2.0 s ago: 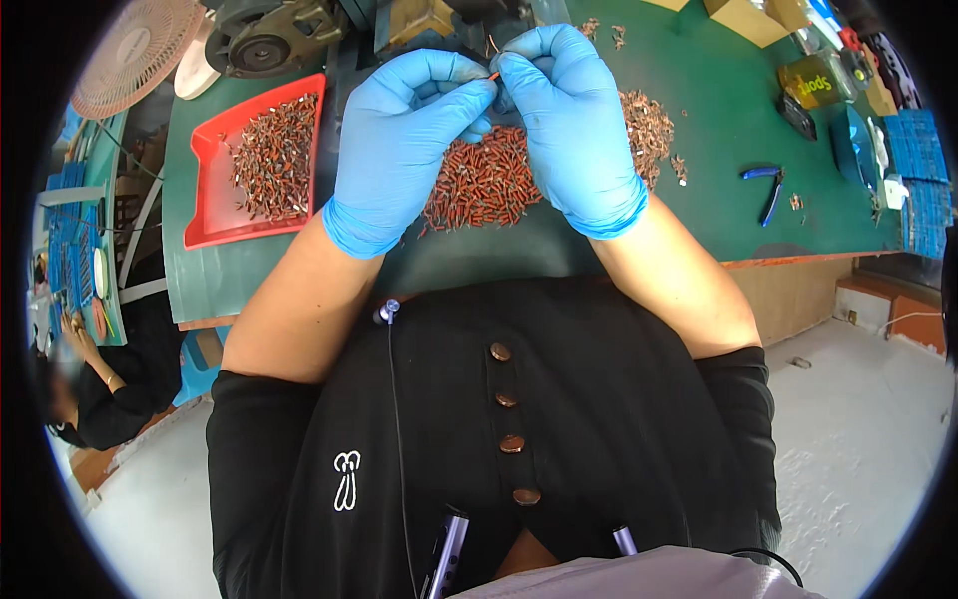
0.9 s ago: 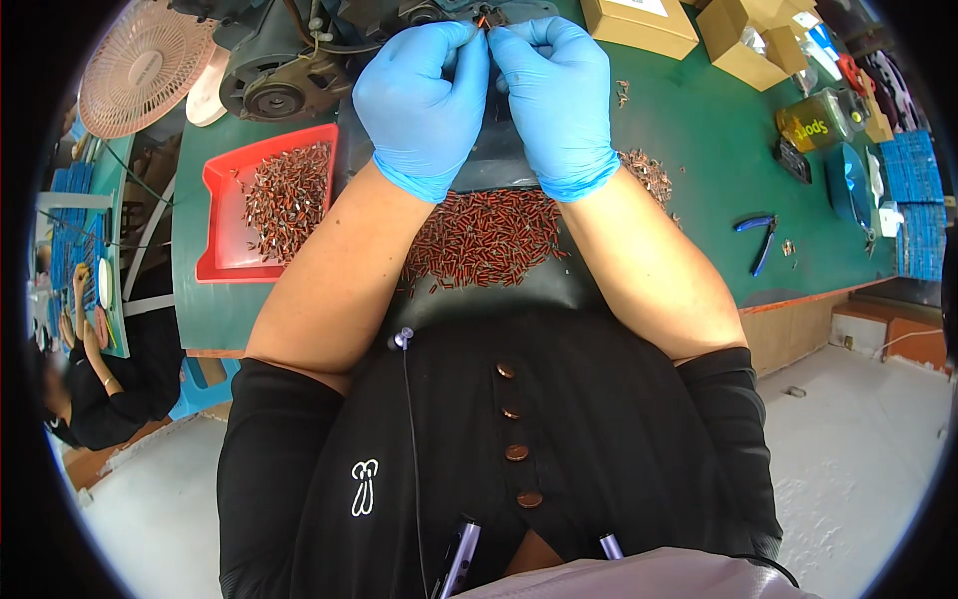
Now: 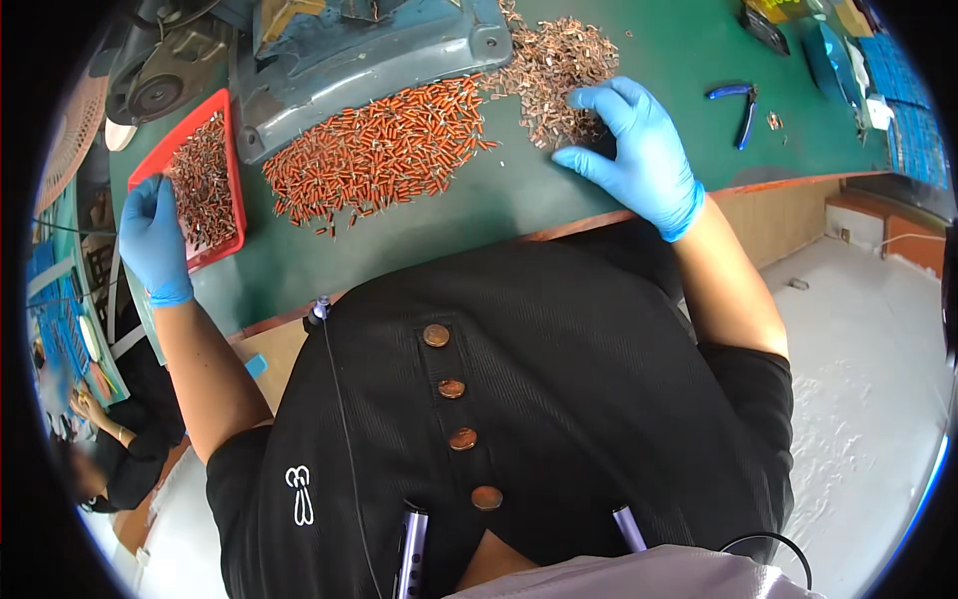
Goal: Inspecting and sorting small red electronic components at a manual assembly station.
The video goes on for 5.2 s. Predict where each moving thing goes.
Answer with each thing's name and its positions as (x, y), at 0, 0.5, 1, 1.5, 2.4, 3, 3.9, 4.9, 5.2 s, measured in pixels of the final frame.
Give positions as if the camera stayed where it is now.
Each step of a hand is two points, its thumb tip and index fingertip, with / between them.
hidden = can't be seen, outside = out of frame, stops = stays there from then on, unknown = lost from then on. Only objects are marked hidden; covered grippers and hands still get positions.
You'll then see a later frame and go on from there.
small copper terminal: hidden hidden (501, 102) (481, 105) hidden hidden outside outside outside
left hand: (164, 175)/(158, 169) (302, 174)/(297, 152) (489, 131)/(489, 94) (460, 117)/(469, 103) (309, 227)/(305, 222) (325, 207)/(319, 203) (320, 5)/outside outside outside
right hand: (560, 140)/(576, 98) (544, 103)/(545, 92) (510, 115)/(505, 87) (494, 121)/(486, 84) (442, 140)/(435, 128) (411, 156)/(412, 148) outside outside outside

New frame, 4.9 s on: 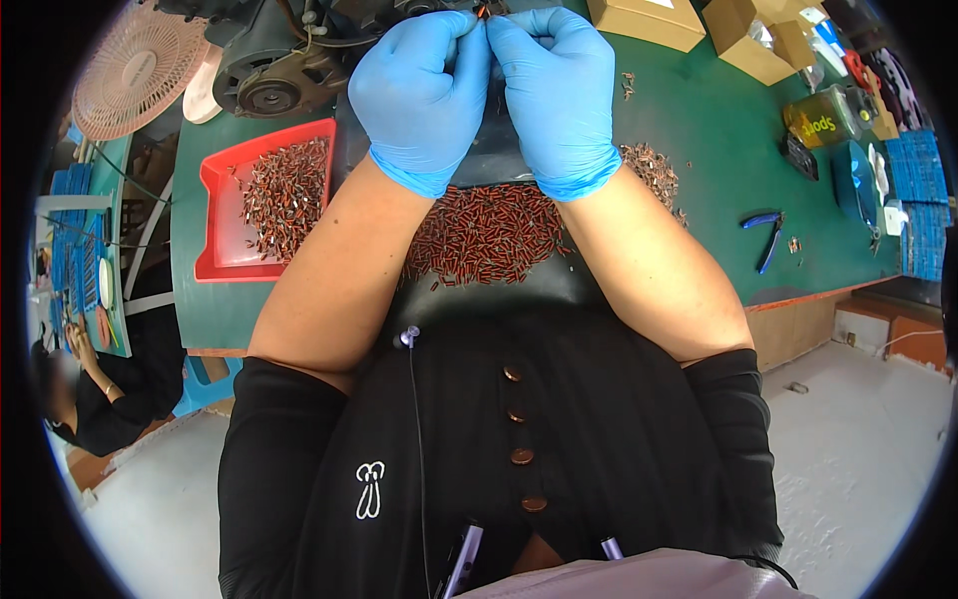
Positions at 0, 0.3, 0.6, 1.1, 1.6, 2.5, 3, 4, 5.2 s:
left hand: (475, 30)/(467, 19) (478, 27)/(468, 15) (406, 62)/(391, 47) (249, 186)/(247, 178) (507, 230)/(512, 196) (587, 224)/(593, 211) (579, 236)/(586, 223) (428, 275)/(433, 273) (432, 253)/(437, 245)
right hand: (494, 25)/(500, 35) (494, 27)/(494, 37) (578, 98)/(580, 104) (599, 255)/(606, 249) (597, 247)/(603, 243) (610, 217)/(610, 203) (590, 234)/(597, 215) (552, 263)/(551, 257) (510, 252)/(510, 244)

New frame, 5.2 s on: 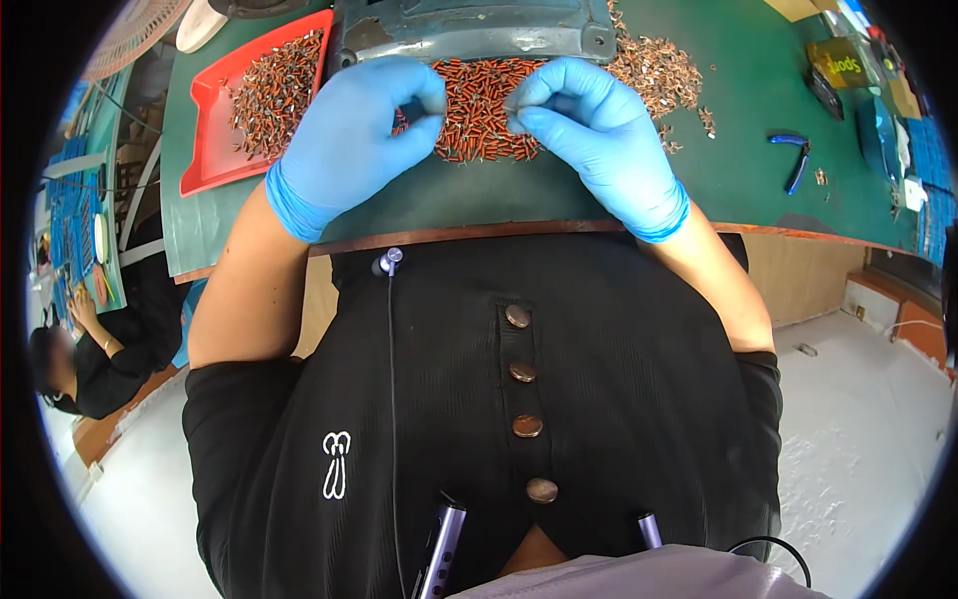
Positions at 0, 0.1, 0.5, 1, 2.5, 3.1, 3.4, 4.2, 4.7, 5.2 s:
small copper terminal: hidden hidden (500, 17) outside hidden hidden hidden hidden hidden hidden
small red coil component: hidden hidden (507, 38) outside (275, 28) hidden hidden hidden hidden hidden
small copper terminal: hidden hidden hidden hidden hidden hidden (600, 118) (597, 116) (574, 115) hidden
left hand: (430, 123)/(436, 115) (455, 106)/(462, 98) (476, 39)/(506, 19) outside (275, 45)/(269, 38) (403, 65)/(400, 47) (584, 137)/(587, 107) (570, 109)/(586, 100) (537, 99)/(550, 99) (383, 150)/(385, 143)
right hand: (520, 117)/(519, 107) (521, 97)/(517, 86) (513, 28)/(512, 16) outside (623, 78)/(621, 72) (621, 141)/(632, 136) (609, 131)/(611, 128) (598, 128)/(596, 98) (590, 120)/(595, 116) (573, 128)/(574, 124)

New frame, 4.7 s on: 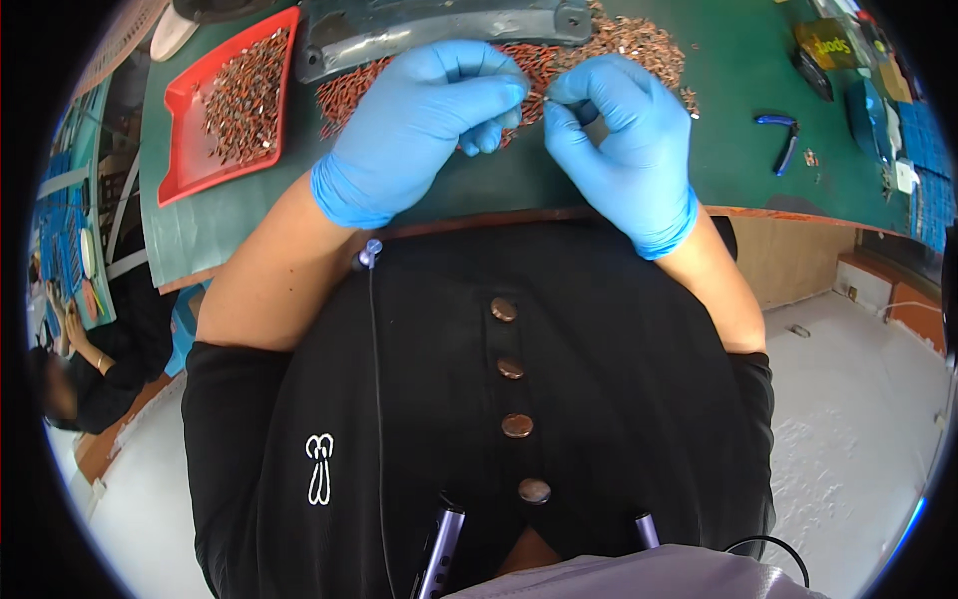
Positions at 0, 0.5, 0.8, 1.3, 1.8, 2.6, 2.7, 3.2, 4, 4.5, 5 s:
small copper terminal: (543, 99) hidden hidden hidden outside outside outside outside hidden hidden hidden
small red coil component: hidden hidden hidden hidden (464, 10) outside outside outside hidden hidden hidden
left hand: (503, 84)/(517, 83) (350, 146)/(352, 139) (350, 154)/(348, 149) (363, 137)/(362, 131) (450, 17)/(461, 4) outside outside outside (225, 95)/(220, 88) (325, 66)/(322, 48) (414, 83)/(414, 58)
right hand: (561, 104)/(565, 99) (545, 113)/(545, 108) (543, 119)/(547, 118) (487, 121)/(490, 112) (472, 2)/outside outside outside outside (599, 106)/(599, 101) (607, 109)/(609, 100) (552, 132)/(561, 123)

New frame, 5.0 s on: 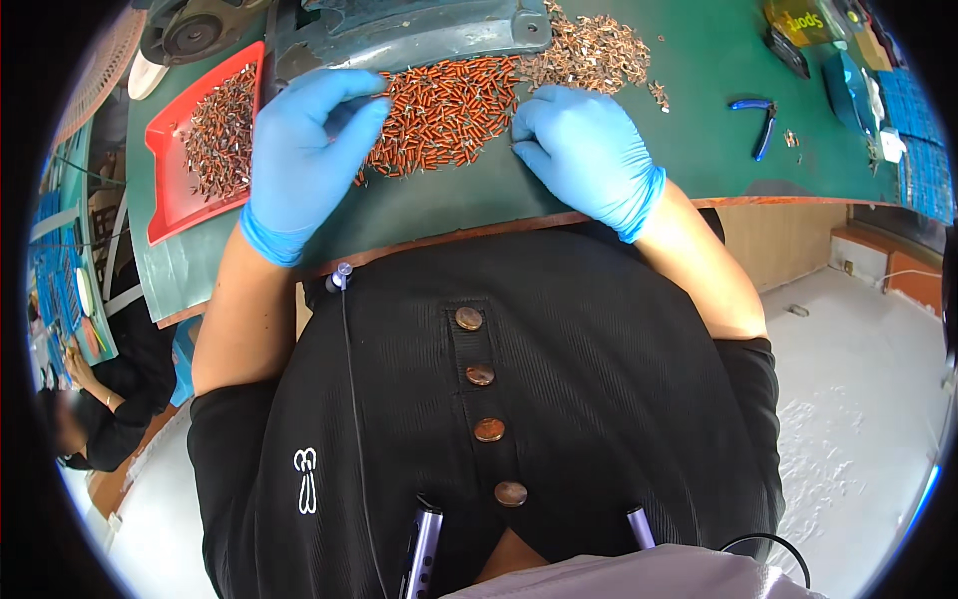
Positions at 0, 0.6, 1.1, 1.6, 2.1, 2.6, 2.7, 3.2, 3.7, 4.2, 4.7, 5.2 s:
small copper terminal: hidden (487, 102) (475, 92) (458, 120) (458, 119) (454, 134) (449, 136) (410, 26) outside outside outside hidden
left hand: (379, 109)/(377, 83) (474, 114)/(480, 104) (444, 89)/(455, 77) (393, 113)/(401, 101) (344, 182)/(331, 182) (348, 179)/(344, 174) (346, 176)/(344, 170) (408, 65)/(403, 50) outside outside outside outside
right hand: (522, 141)/(530, 131) (497, 120)/(501, 99) (495, 110)/(497, 95) (487, 122)/(488, 117) (483, 124)/(481, 117) (476, 138)/(477, 132) (469, 142)/(466, 135) (420, 43)/(425, 35) outside outside outside outside

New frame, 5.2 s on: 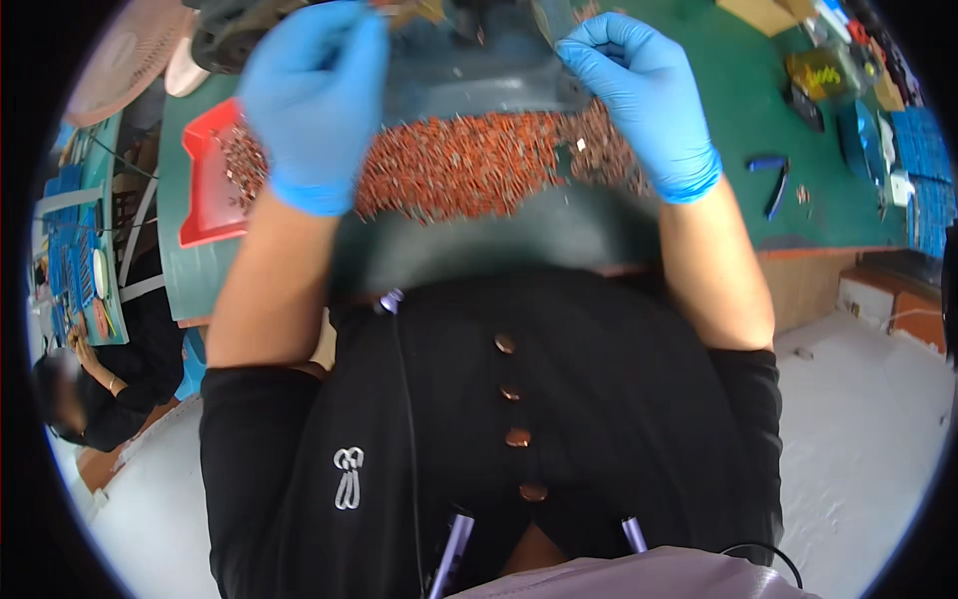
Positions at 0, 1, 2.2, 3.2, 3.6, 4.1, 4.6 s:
small copper terminal: hidden hidden (563, 164) (552, 186) (555, 184) (543, 176) (528, 208)
left hand: (364, 27)/(355, 18) (440, 146)/(436, 125) (551, 176)/(556, 159) (545, 204)/(552, 193) (542, 188)/(552, 170) (531, 185)/(536, 162) (368, 170)/(361, 148)
right hand: (559, 55)/(561, 51) (587, 183)/(592, 174) (569, 178)/(572, 153) (566, 184)/(562, 173) (571, 176)/(546, 174) (556, 188)/(551, 176) (545, 212)/(548, 210)

